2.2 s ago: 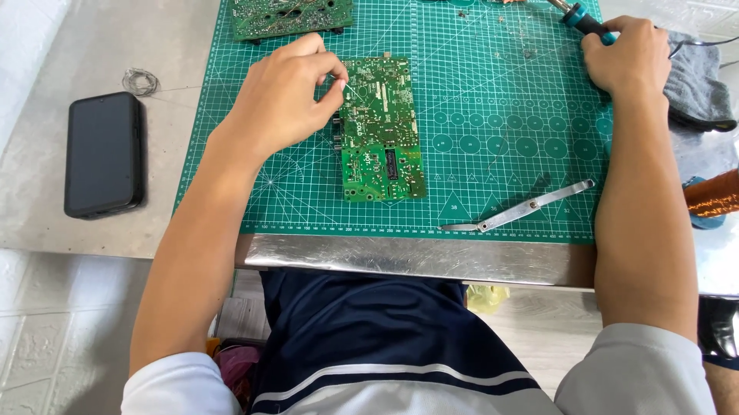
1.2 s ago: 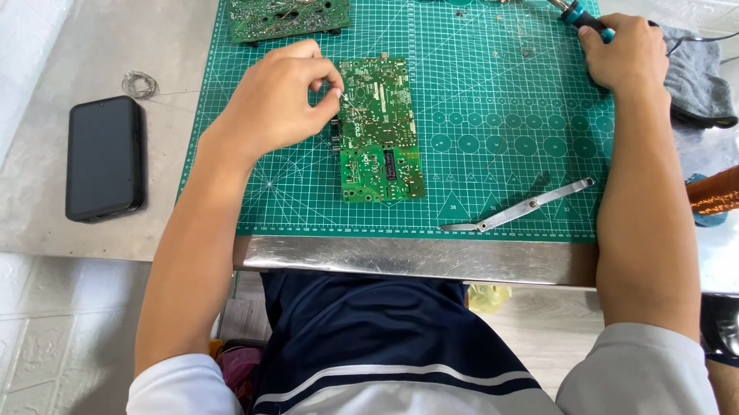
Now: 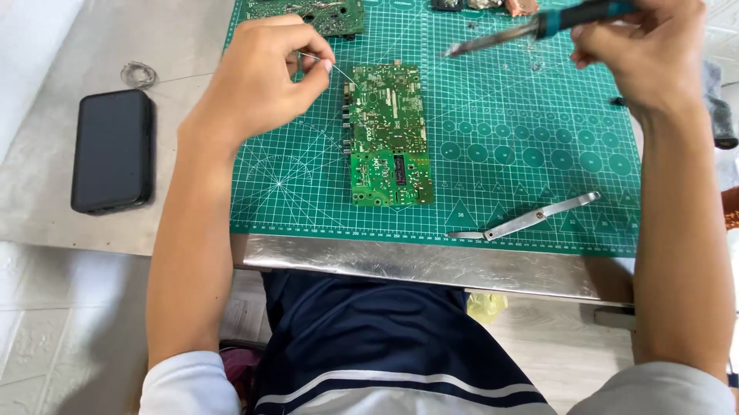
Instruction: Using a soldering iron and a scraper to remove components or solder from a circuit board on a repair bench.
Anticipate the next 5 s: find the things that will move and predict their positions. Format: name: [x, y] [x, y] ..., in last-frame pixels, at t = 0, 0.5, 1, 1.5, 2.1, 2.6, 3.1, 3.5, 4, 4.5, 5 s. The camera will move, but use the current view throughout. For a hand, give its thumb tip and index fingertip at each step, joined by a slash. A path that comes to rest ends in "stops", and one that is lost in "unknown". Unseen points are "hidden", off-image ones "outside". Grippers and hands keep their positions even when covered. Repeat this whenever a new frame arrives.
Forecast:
teal and black soldering iron: [557, 21] [535, 90] [528, 93] [522, 91] [521, 91] [520, 91] [530, 86] [538, 83] stops
thin solder wire with coiled end: [328, 62] [392, 125] [395, 128] [392, 123] [394, 123] [394, 123] [395, 105] [399, 109] [399, 111] [390, 108] [382, 106]
left hand: [323, 65]/[329, 72] [389, 126]/[391, 136] [391, 131]/[396, 136] [385, 122]/[393, 128] [387, 125]/[393, 130] [386, 124]/[394, 131] [389, 106]/[393, 110] [390, 111]/[391, 117] [394, 113]/[393, 116] [380, 111]/[383, 114] [373, 106]/[374, 111]
right hand: [572, 28]/[588, 20] [538, 73]/[545, 72] [531, 79]/[537, 77] [528, 80]/[535, 76] [526, 82]/[532, 78] [526, 82]/[534, 77] [539, 71]/[546, 64] [556, 66]/[555, 64] [549, 71]/[553, 68] stops

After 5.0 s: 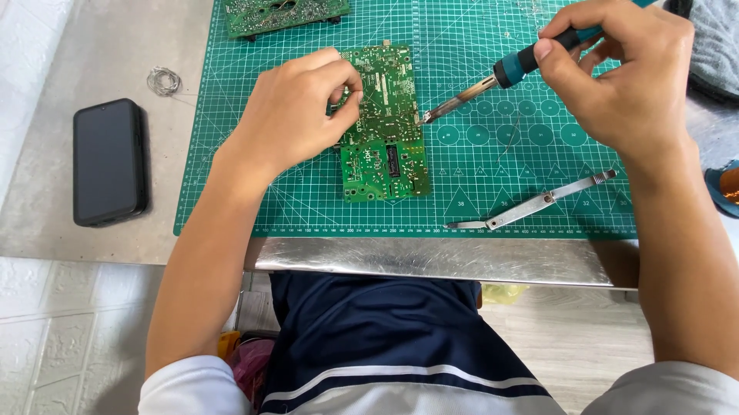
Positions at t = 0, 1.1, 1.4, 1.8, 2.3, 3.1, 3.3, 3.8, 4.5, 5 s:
teal and black soldering iron: [530, 58] [532, 59] [538, 42] [509, 53] [508, 53] [506, 56] [497, 63] stops
thin solder wire with coiled end: [360, 96] [362, 87] [361, 84] [359, 84] [360, 86] [349, 86] stops
left hand: [351, 97]/[352, 103] [358, 82]/[357, 88] [356, 81]/[354, 87] [353, 81]/[352, 87] [355, 84]/[354, 90] [343, 90]/[344, 96] [337, 93]/[340, 96] [339, 90]/[346, 91] stops
right hand: [542, 38]/[546, 40] [541, 39]/[549, 36] [557, 22]/[565, 18] [511, 46]/[523, 37] [513, 45]/[524, 38] [512, 47]/[520, 40] [502, 61]/[512, 47] [499, 64]/[509, 50] [505, 59]/[510, 46] [505, 59]/[511, 49]

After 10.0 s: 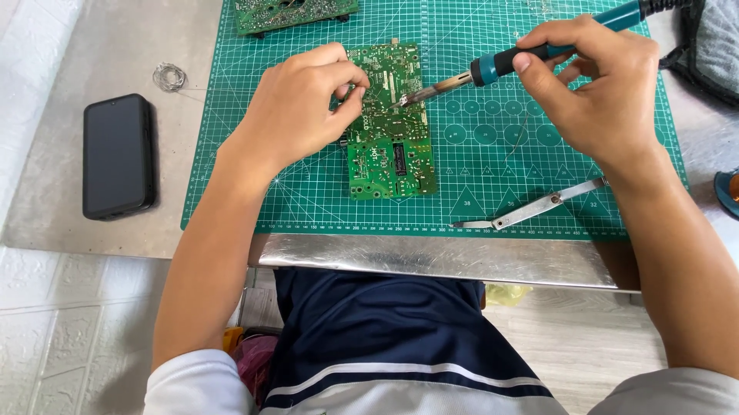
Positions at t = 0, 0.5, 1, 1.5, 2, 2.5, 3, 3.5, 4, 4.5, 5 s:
thin solder wire with coiled end: [365, 89] [365, 88] [365, 88] [365, 88] [365, 89] [366, 90] [361, 85] [356, 79] stops
left hand: [356, 93]/[364, 96] [356, 92]/[362, 96] [355, 93]/[363, 96] [356, 92]/[361, 96] [356, 93]/[361, 96] [357, 93]/[362, 96] [352, 91]/[360, 94] [346, 84]/[352, 86] [343, 82]/[351, 82] stops

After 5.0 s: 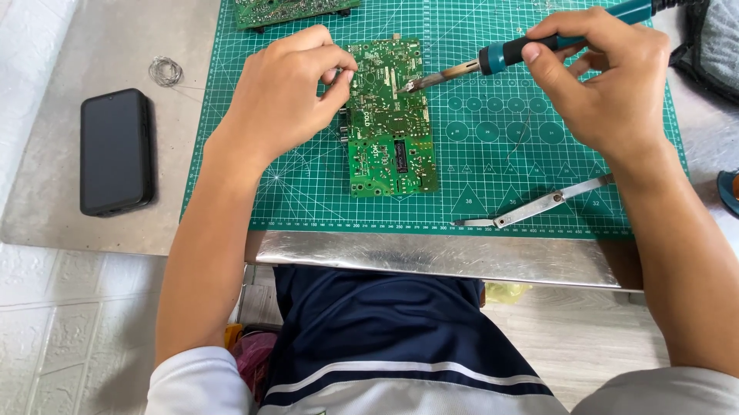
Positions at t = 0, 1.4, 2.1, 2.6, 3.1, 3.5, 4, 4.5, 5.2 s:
teal and black soldering iron: [516, 51] [486, 44] [485, 44] [496, 42] [495, 66] stops
thin solder wire with coiled end: [352, 71] [342, 60] [340, 58] [336, 53] [352, 100] stops
left hand: [342, 76]/[350, 77] [333, 64]/[334, 67] [331, 59]/[332, 66] [325, 56]/[327, 66] [347, 106]/[343, 115] [343, 103]/[342, 109] stops
right hand: [529, 44]/[535, 33] [494, 45]/[497, 30] [493, 44]/[496, 30] [508, 38]/[511, 28] [509, 51]/[513, 45] stops

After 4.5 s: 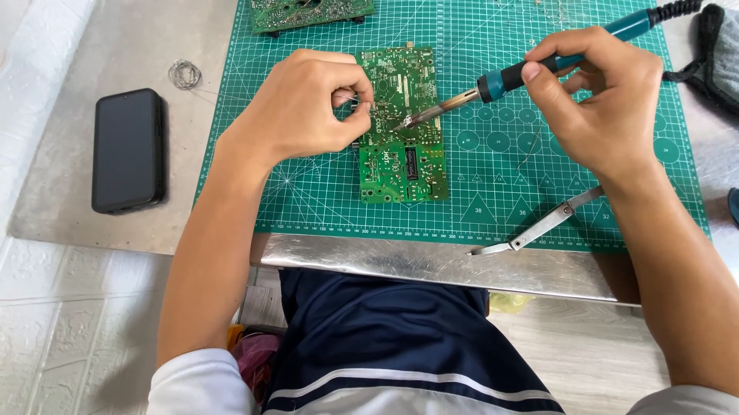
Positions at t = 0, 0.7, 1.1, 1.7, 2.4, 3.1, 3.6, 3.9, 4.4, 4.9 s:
thin solder wire with coiled end: [369, 104] [368, 104] [369, 105] [369, 104] [367, 104] [366, 103] [367, 102] [367, 103] [365, 99] [353, 80]
left hand: [360, 107]/[360, 117] [359, 108]/[358, 117] [362, 109]/[361, 118] [361, 110]/[360, 118] [359, 109]/[358, 116] [360, 108]/[359, 115] [360, 106]/[359, 115] [362, 108]/[358, 117] [355, 107]/[354, 114] [342, 83]/[344, 93]

